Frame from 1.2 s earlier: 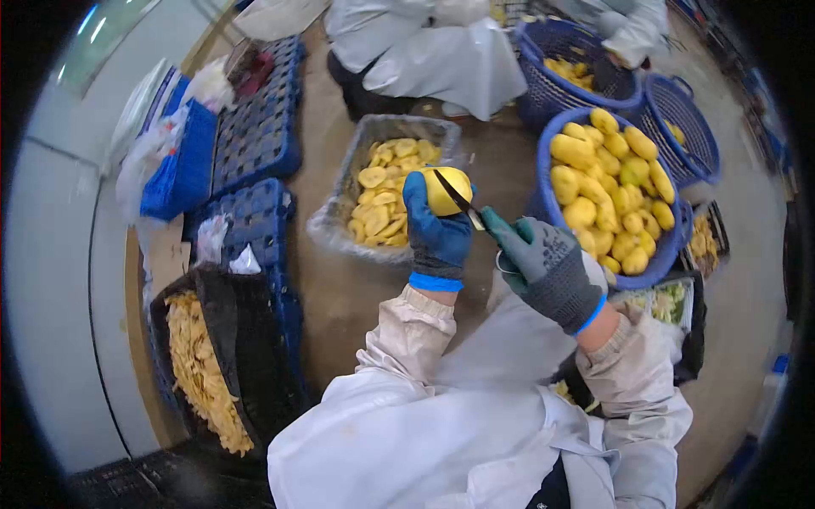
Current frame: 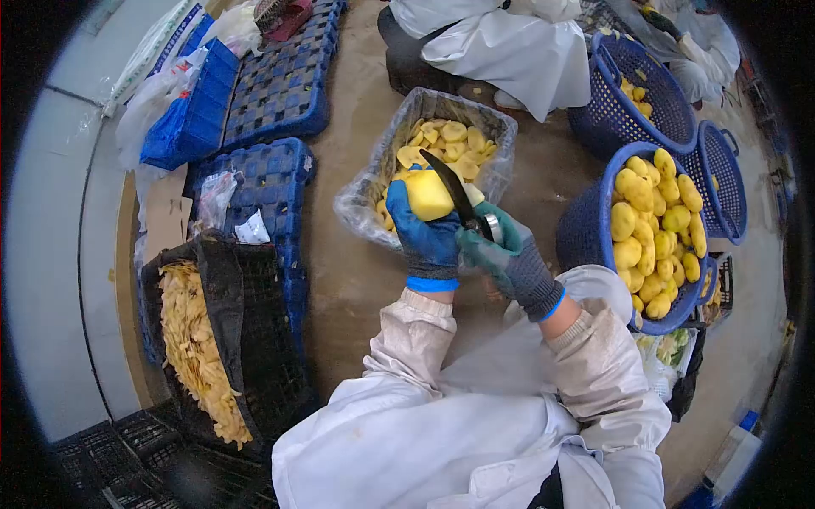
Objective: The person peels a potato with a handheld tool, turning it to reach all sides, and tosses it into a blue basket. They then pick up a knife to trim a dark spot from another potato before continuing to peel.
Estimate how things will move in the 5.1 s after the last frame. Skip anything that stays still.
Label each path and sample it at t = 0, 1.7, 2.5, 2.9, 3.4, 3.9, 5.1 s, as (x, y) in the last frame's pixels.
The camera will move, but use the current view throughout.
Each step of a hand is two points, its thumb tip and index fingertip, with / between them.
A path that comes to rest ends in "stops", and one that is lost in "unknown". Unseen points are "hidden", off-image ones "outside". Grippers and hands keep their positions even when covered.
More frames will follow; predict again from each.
rounded yellow potato: (429, 195) (632, 224) (664, 363) (686, 374) (679, 417) (677, 437) (671, 438)
knife with wooden handle: (467, 214) (706, 377) (679, 429) (676, 435) stops
metal wire peeler: hidden hidden hidden (713, 435) (691, 432) (694, 457) (688, 460)
left hand: (399, 186)/(418, 171) (634, 200)/(640, 199) (674, 347)/(670, 357) (696, 360)/(691, 370) (691, 409)/(687, 408) (678, 444)/(684, 431) (686, 426)/(675, 440)
right hand: (468, 241)/(467, 214) (693, 393)/(708, 378) (676, 435)/(675, 435) (710, 430)/(710, 427) (703, 423)/(700, 413) (704, 447)/(702, 434) (698, 463)/(697, 444)

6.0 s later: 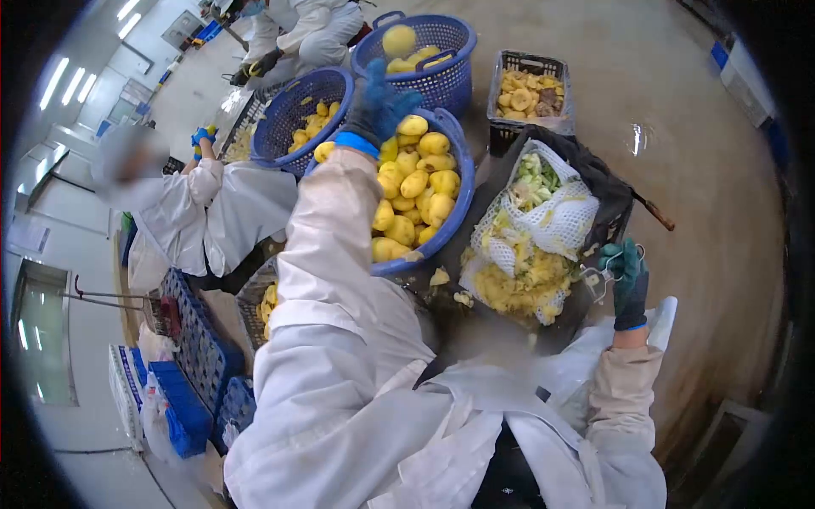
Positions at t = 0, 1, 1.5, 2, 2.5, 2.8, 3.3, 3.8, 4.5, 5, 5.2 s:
metal wire peeler: (607, 271) (580, 271) (593, 251) (556, 271) (544, 279) (543, 289) (539, 295) (531, 302) (562, 288) (572, 280) (582, 277)
oblong yellow potato with dark spots: hidden (468, 233) (495, 320) (505, 320) (512, 319) (508, 315) (511, 320) (509, 321) (506, 310) stops
left hand: (420, 102)/(410, 80) (443, 214)/(476, 210) (500, 330)/(507, 293) (519, 341)/(512, 293) (518, 329)/(509, 280) (510, 320)/(508, 280) (515, 331)/(515, 291) (521, 342)/(510, 295) (497, 299)/(514, 287) (512, 304)/(517, 290) (514, 310)/(513, 292)
right hand: (628, 244)/(613, 250) (582, 255)/(574, 242) (589, 230)/(575, 229) (561, 254)/(551, 248) (569, 250)/(551, 250) (559, 272)/(543, 269) (575, 266)/(553, 264) (568, 268)/(555, 262) (574, 270)/(561, 261) (592, 263)/(572, 259) (587, 263)/(570, 258)

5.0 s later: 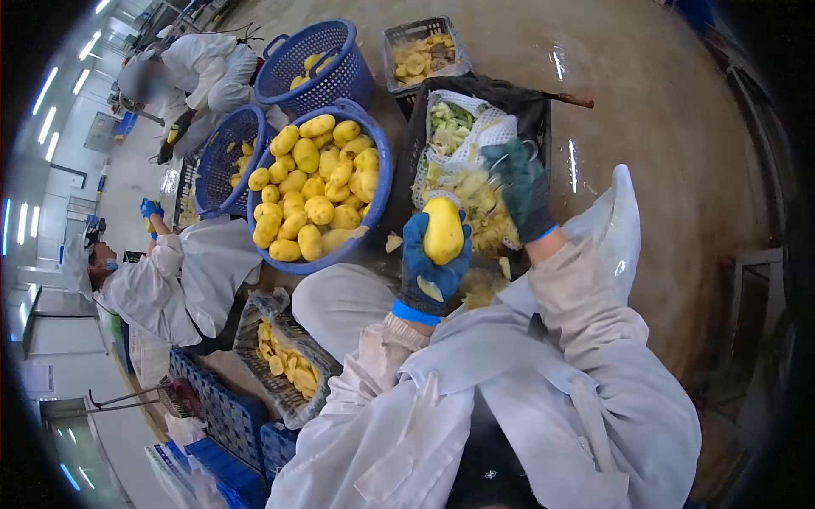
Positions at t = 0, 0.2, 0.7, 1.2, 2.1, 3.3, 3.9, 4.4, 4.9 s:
metal wire peeler: (497, 178) (507, 172) (481, 192) (471, 202) (488, 188) (470, 213) (493, 184) (488, 185) (478, 190)
oblong yellow potato with dark spots: (442, 230) (445, 232) (452, 234) (452, 240) (460, 242) (452, 249) (451, 248) (442, 242) (444, 242)
left hand: (442, 220)/(445, 208) (447, 225)/(443, 213) (434, 225)/(451, 214) (424, 229)/(461, 218) (436, 234)/(461, 223) (451, 264)/(427, 203) (459, 264)/(426, 201) (444, 255)/(415, 197) (448, 256)/(409, 193)

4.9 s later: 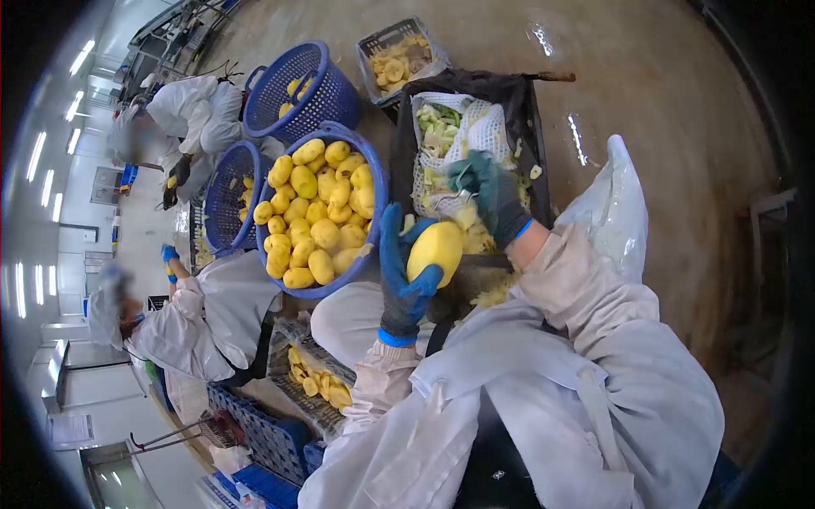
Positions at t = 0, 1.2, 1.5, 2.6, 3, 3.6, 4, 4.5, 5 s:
metal wire peeler: (465, 193) (455, 211) (456, 214) (468, 198) (473, 192) (460, 196) (480, 181) (494, 174) (500, 170)
oblong yellow potato with dark spots: (436, 253) (448, 247) (449, 244) (451, 243) (448, 246) (451, 250) (441, 245) (446, 242) (448, 242)
left hand: (440, 268)/(395, 210) (415, 233)/(443, 221) (420, 229)/(445, 217) (419, 233)/(450, 218) (425, 235)/(454, 223) (442, 251)/(444, 216) (410, 230)/(447, 216) (419, 233)/(442, 216) (422, 230)/(448, 218)
right hand: (475, 153)/(460, 169) (474, 169)/(456, 176) (473, 174)/(456, 184) (483, 164)/(468, 172) (487, 160)/(468, 169) (479, 153)/(464, 166) (496, 148)/(476, 160) (500, 149)/(479, 157) (493, 156)/(474, 159)

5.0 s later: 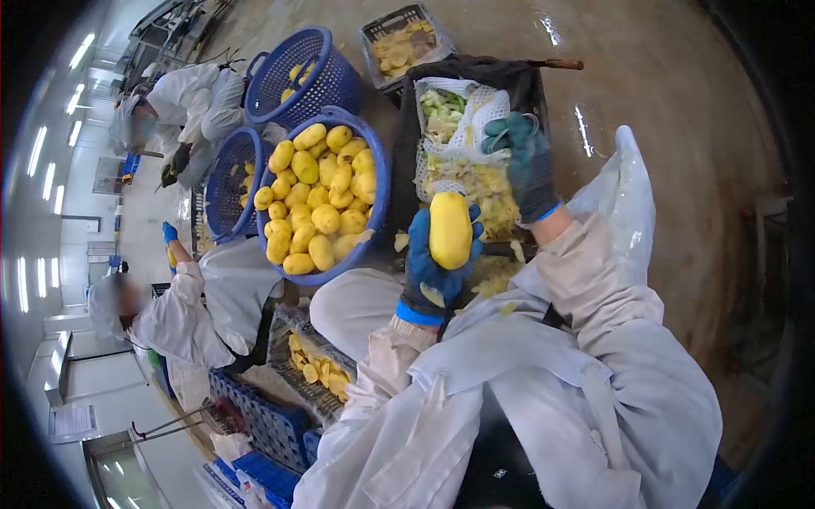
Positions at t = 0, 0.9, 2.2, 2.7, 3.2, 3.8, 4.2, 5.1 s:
metal wire peeler: (504, 155) (480, 182) (490, 178) (492, 180) (497, 169) (478, 186) (503, 159) (515, 149)
left hand: (422, 216)/(450, 204) (453, 225)/(468, 206) (431, 212)/(447, 200) (422, 210)/(438, 200) (427, 212)/(444, 203) (457, 222)/(445, 206) (484, 235)/(438, 211) (418, 226)/(452, 219)
right hand: (497, 141)/(478, 144) (501, 138)/(482, 146) (507, 140)/(485, 154) (513, 139)/(492, 151) (524, 131)/(498, 139) (495, 156)/(480, 161) (525, 122)/(498, 133) (529, 103)/(511, 111)

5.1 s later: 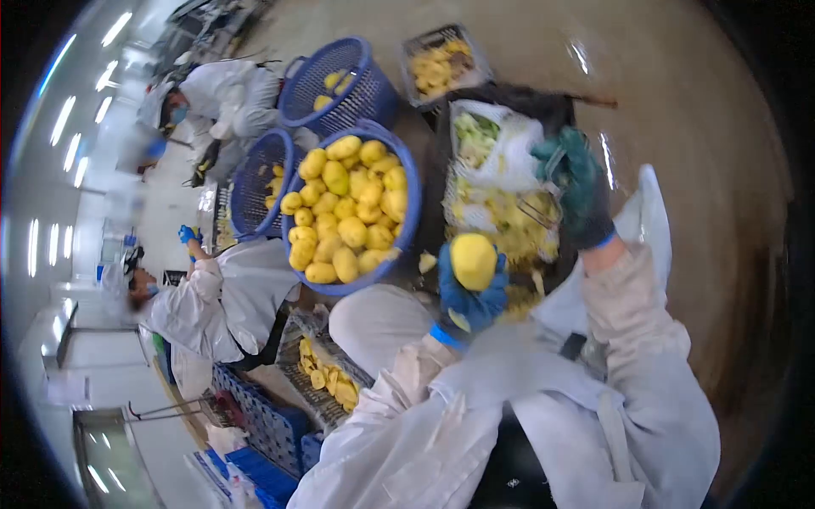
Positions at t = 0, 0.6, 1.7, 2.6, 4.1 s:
metal wire peeler: (550, 188) (546, 179) (504, 171) (534, 173) (504, 241)
oblong yellow potato with dark spots: (472, 261) (303, 70) hidden hidden hidden
long yellow potato: hidden hidden (469, 254) (472, 286) (479, 283)
left hand: (448, 252)/(482, 248) (330, 149)/(332, 148) (457, 249)/(482, 233) (469, 291)/(479, 261) (485, 299)/(489, 262)
right hand: (568, 145)/(550, 151) (554, 139)/(543, 152) (497, 154)/(486, 154) (533, 154)/(514, 151) (526, 198)/(508, 206)

